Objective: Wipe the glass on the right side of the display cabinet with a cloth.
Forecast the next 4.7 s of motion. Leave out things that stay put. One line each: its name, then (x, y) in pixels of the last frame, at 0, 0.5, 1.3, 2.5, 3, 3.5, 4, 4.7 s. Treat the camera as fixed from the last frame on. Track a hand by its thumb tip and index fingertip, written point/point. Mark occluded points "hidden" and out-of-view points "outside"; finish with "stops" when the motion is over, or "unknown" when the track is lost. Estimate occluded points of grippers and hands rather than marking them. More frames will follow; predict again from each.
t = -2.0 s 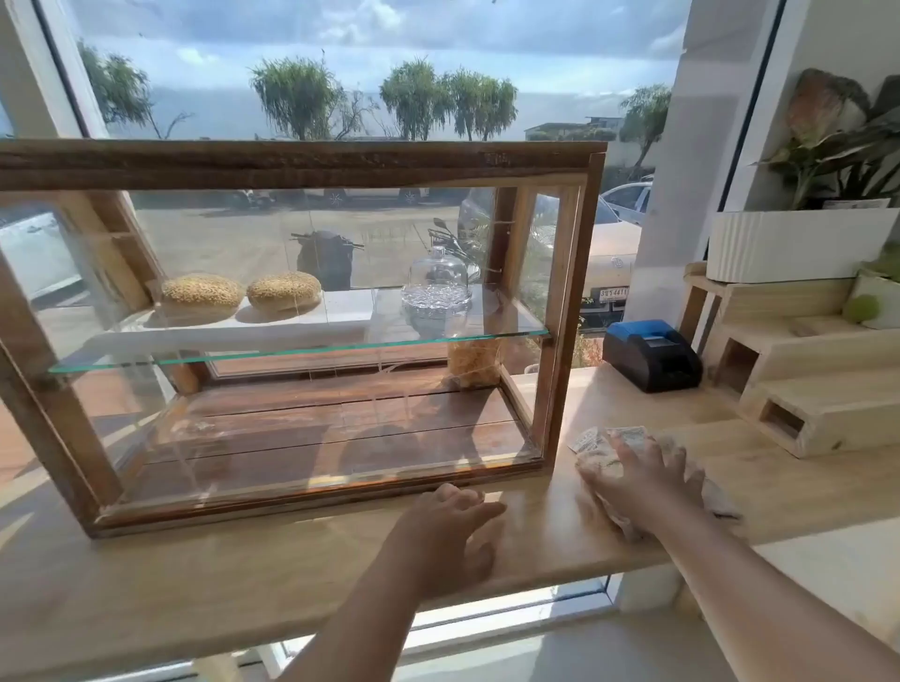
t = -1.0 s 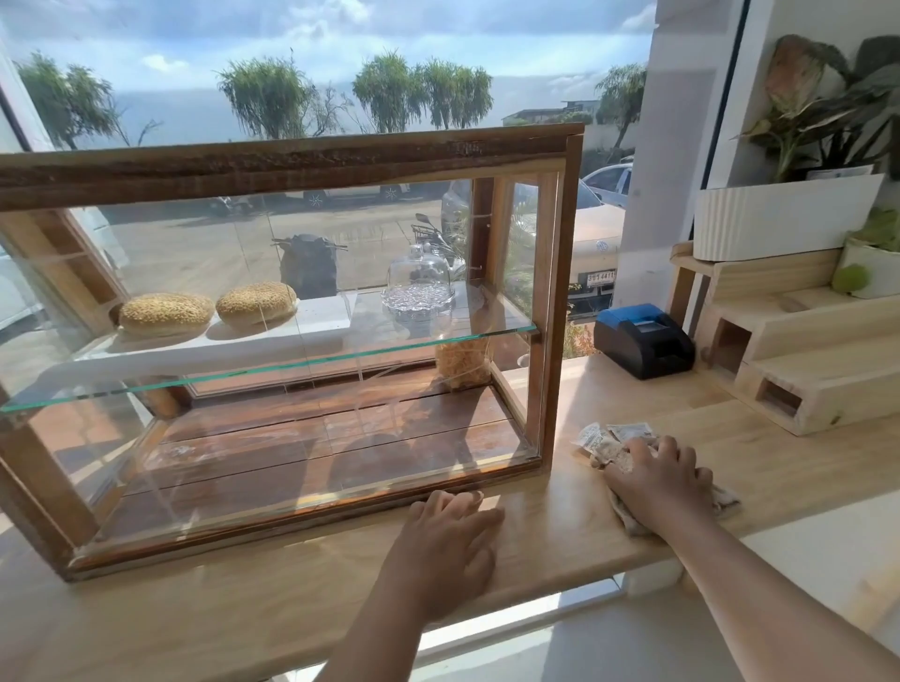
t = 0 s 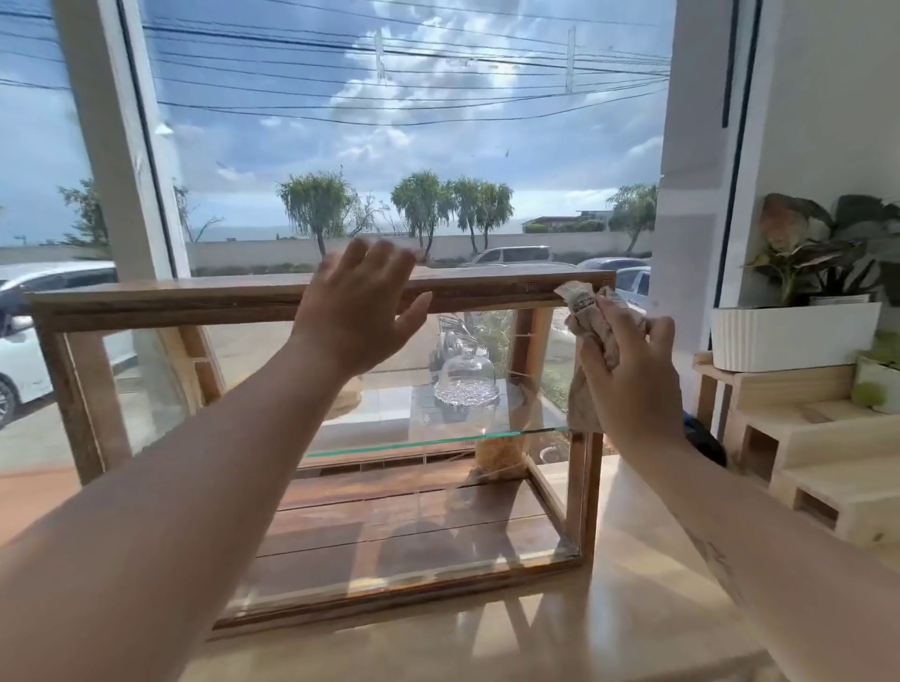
crumpled newspaper wiping cloth: (591, 323) (573, 328) (521, 335) (521, 341) (523, 334) (556, 332) (559, 351) (494, 332)
left hand: (428, 300)/(407, 260) (410, 318)/(402, 267) (412, 315)/(394, 273) (415, 316)/(396, 273) (415, 316)/(394, 273) (417, 317)/(397, 272) (386, 337)/(398, 270) (403, 323)/(400, 269)
right hand: (584, 334)/(602, 300) (553, 335)/(576, 316) (504, 359)/(531, 327) (517, 340)/(541, 317) (518, 340)/(536, 315) (559, 354)/(565, 321) (553, 380)/(565, 341) (492, 341)/(509, 317)

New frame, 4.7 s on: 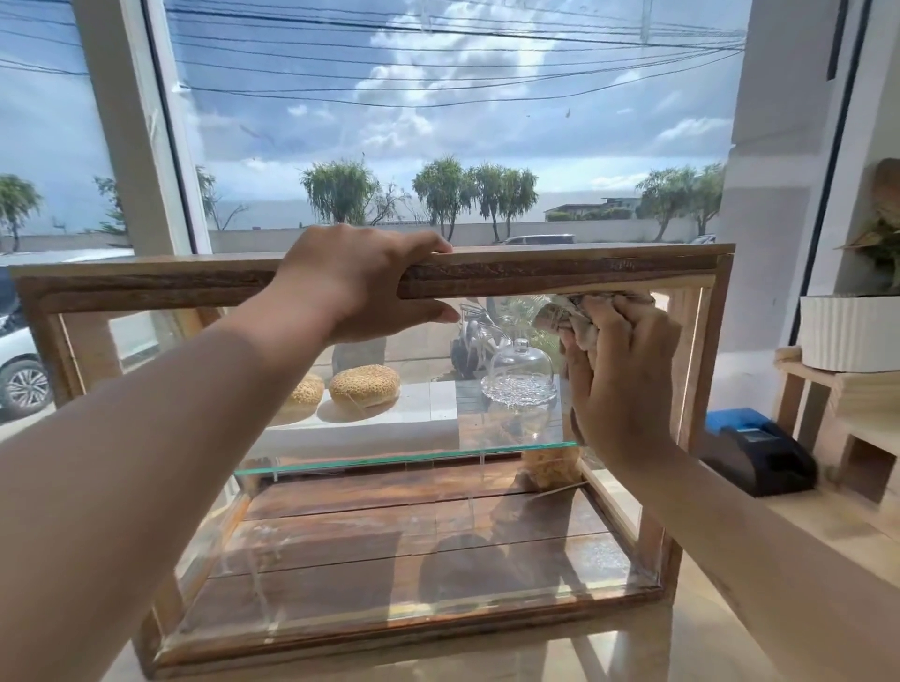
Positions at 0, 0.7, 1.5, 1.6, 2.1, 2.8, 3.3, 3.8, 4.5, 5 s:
crumpled newspaper wiping cloth: (574, 321) (561, 340) (463, 341) (463, 349) (496, 330) (602, 328) (601, 330) (463, 325) (634, 317) (646, 315)
left hand: (467, 307)/(459, 241) (467, 304)/(454, 240) (467, 299)/(453, 245) (467, 301)/(455, 245) (465, 299)/(453, 246) (471, 303)/(453, 248) (409, 339)/(438, 240) (416, 336)/(437, 243) (420, 340)/(445, 237) (434, 334)/(446, 236)
right hand: (571, 332)/(594, 302) (562, 363)/(562, 332) (475, 349)/(476, 338) (476, 361)/(474, 353) (494, 351)/(507, 327) (586, 338)/(608, 320) (585, 356)/(608, 326) (472, 335)/(483, 313) (638, 325)/(663, 301) (639, 317)/(670, 300)

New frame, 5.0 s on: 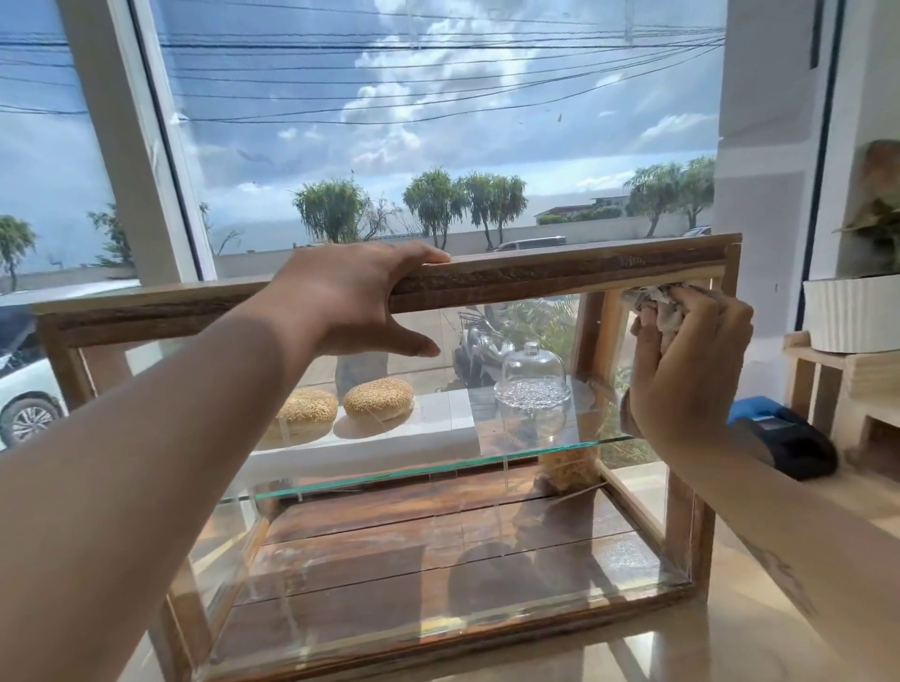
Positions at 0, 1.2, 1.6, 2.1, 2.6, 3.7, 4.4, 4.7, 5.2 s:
crumpled newspaper wiping cloth: (658, 309) (671, 317) (569, 322) (491, 341) (446, 346) (660, 349) (464, 399) (627, 364) (646, 402)
left hand: (451, 343)/(456, 245) (452, 341)/(445, 250) (448, 340)/(441, 251) (443, 350)/(442, 254) (424, 333)/(440, 251) (434, 340)/(437, 252) stops
right hand: (652, 312)/(681, 293) (652, 329)/(682, 298) (556, 323)/(581, 300) (501, 360)/(515, 314) (452, 366)/(459, 326) (651, 380)/(680, 358) (491, 410)/(490, 400) (643, 392)/(648, 372) (637, 439)/(655, 417)

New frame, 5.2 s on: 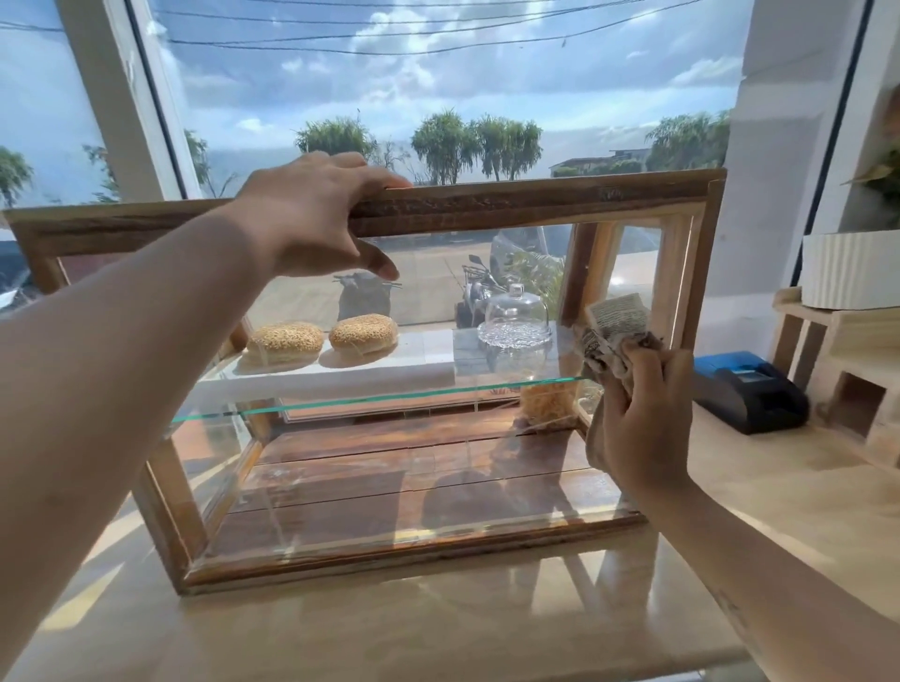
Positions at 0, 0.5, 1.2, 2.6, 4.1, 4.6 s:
crumpled newspaper wiping cloth: (617, 340) (428, 348) (469, 339) (615, 249) (415, 305) (432, 299)
right hand: (605, 377)/(623, 355) (452, 368)/(451, 360) (485, 368)/(484, 349) (633, 262)/(635, 237) (432, 309)/(434, 307) (441, 311)/(445, 291)

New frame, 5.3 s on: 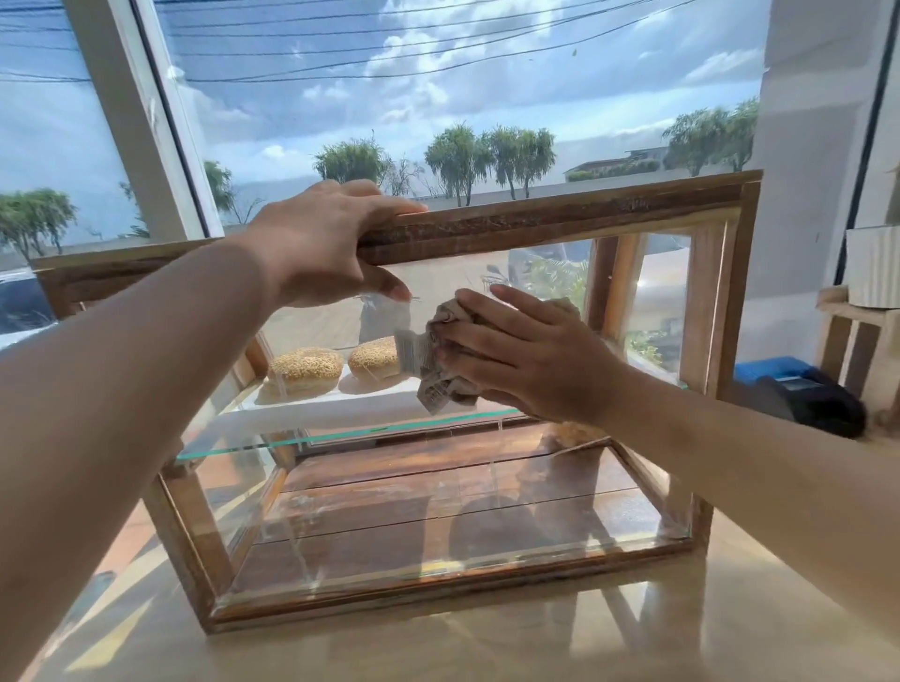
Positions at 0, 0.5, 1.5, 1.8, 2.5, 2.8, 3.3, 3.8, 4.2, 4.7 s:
crumpled newspaper wiping cloth: (443, 357) (639, 276) (567, 389) (620, 381) (596, 391) (460, 420) (482, 387) (600, 354) (508, 466) (462, 414)
right hand: (463, 362)/(443, 339) (656, 303)/(667, 262) (576, 405)/(567, 363) (597, 403)/(630, 359) (590, 413)/(585, 369) (474, 434)/(449, 407) (482, 406)/(469, 367) (586, 382)/(596, 337) (534, 477)/(497, 454) (472, 434)/(449, 398)

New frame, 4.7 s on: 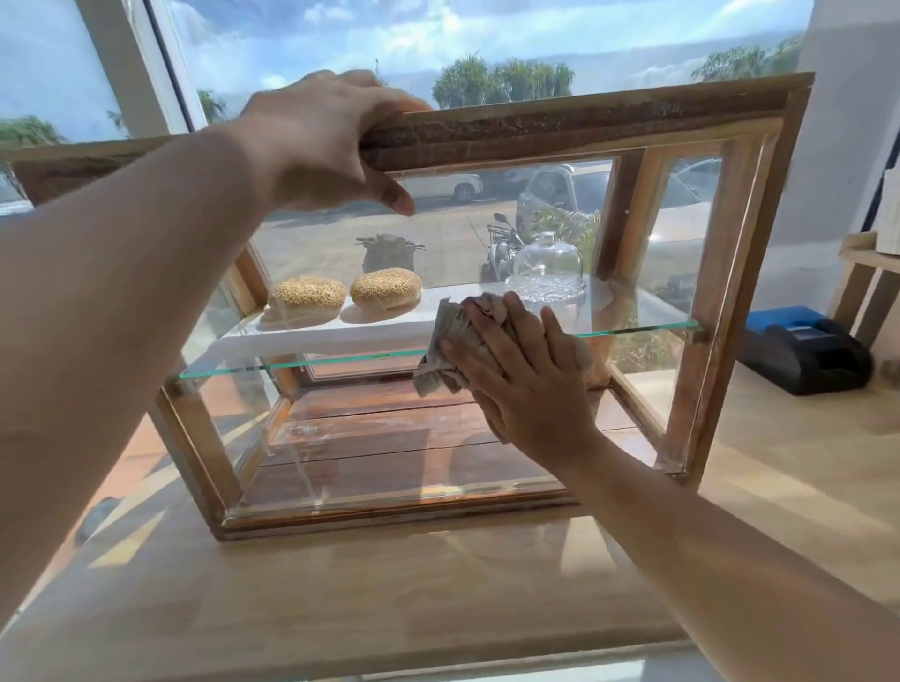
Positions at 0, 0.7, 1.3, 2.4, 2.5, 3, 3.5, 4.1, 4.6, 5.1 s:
crumpled newspaper wiping cloth: (464, 342) (649, 307) (645, 447) (626, 310) (621, 257) (600, 458) (557, 266) (550, 325) (502, 383) (551, 405)
right hand: (474, 362)/(452, 324) (653, 338)/(665, 291) (662, 486)/(664, 458) (634, 337)/(636, 296) (630, 294)/(639, 257) (623, 512)/(619, 483) (572, 306)/(579, 271) (572, 364)/(557, 324) (512, 404)/(511, 376) (584, 408)/(555, 396)

